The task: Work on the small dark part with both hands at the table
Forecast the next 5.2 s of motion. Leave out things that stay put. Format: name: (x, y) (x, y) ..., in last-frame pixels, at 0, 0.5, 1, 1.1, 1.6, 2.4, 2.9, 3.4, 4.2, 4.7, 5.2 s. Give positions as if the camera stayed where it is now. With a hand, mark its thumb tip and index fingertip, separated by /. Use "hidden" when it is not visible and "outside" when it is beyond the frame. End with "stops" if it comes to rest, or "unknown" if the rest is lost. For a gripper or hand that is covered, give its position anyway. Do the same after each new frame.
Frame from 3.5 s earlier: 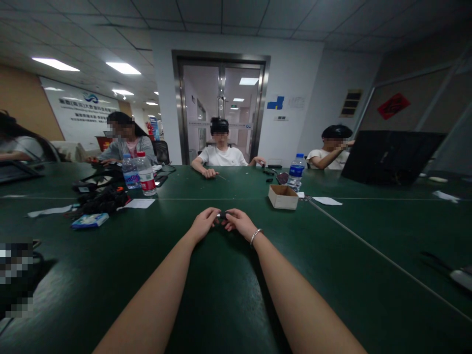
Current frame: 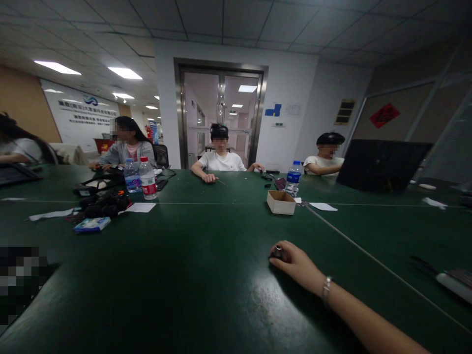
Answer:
small black part with metal tip: (277, 254) (231, 221) (228, 223) (229, 222) (227, 222) (222, 222) (221, 222) (223, 219) (208, 210) (207, 210) (212, 214)
right hand: (272, 258)/(272, 255) (224, 227)/(228, 224) (223, 227)/(224, 222) (223, 227)/(224, 221) (226, 226)/(223, 220) (222, 221)/(224, 217) (225, 221)/(223, 217) (227, 216)/(226, 216) (186, 300)/(176, 285) unknown

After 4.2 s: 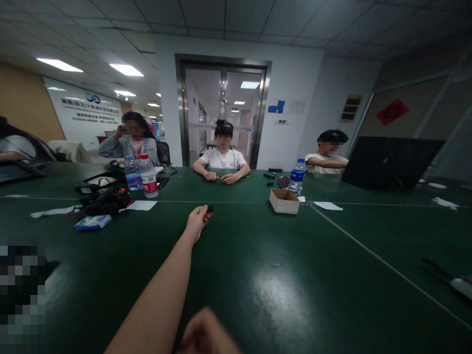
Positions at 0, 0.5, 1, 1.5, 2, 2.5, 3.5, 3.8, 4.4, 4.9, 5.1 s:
small black part with metal tip: (209, 208) (209, 209) (213, 213) (225, 218) stops
left hand: (208, 205)/(208, 209) (206, 207)/(208, 208) (213, 209)/(213, 211) (222, 214)/(220, 220) (222, 217)/(224, 213) (221, 213)/(219, 209) (221, 215)/(222, 213) stops

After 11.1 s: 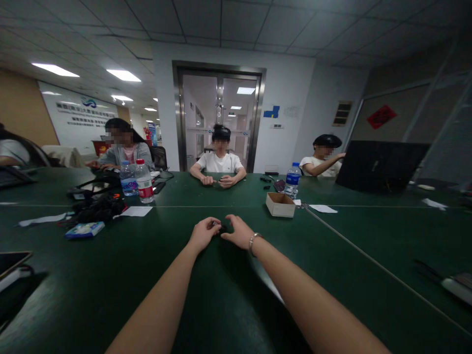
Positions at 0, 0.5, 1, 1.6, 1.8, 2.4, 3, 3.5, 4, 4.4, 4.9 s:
left hand: (220, 226)/(221, 223) (218, 221)/(216, 222) (216, 219)/(215, 222) (216, 220)/(216, 221) (215, 220)/(214, 220) (214, 219)/(212, 221) (216, 219)/(213, 220) (214, 217)/(213, 222) (218, 223)/(214, 216) stops
right hand: (224, 235)/(224, 220) (216, 231)/(217, 224) (218, 230)/(218, 224) (222, 222)/(221, 218) stops

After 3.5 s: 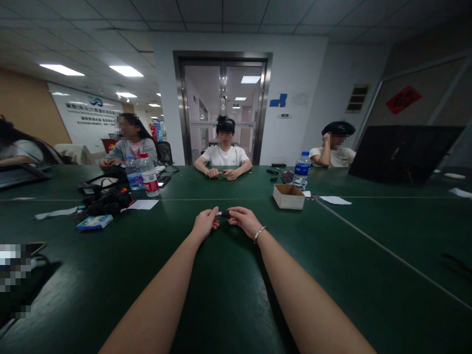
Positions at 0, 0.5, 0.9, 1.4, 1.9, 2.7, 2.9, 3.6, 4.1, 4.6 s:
left hand: (219, 209)/(218, 214) (223, 215)/(219, 208) (222, 215)/(219, 206) (222, 215)/(218, 207) (223, 218)/(221, 209) (221, 211)/(222, 208) stops

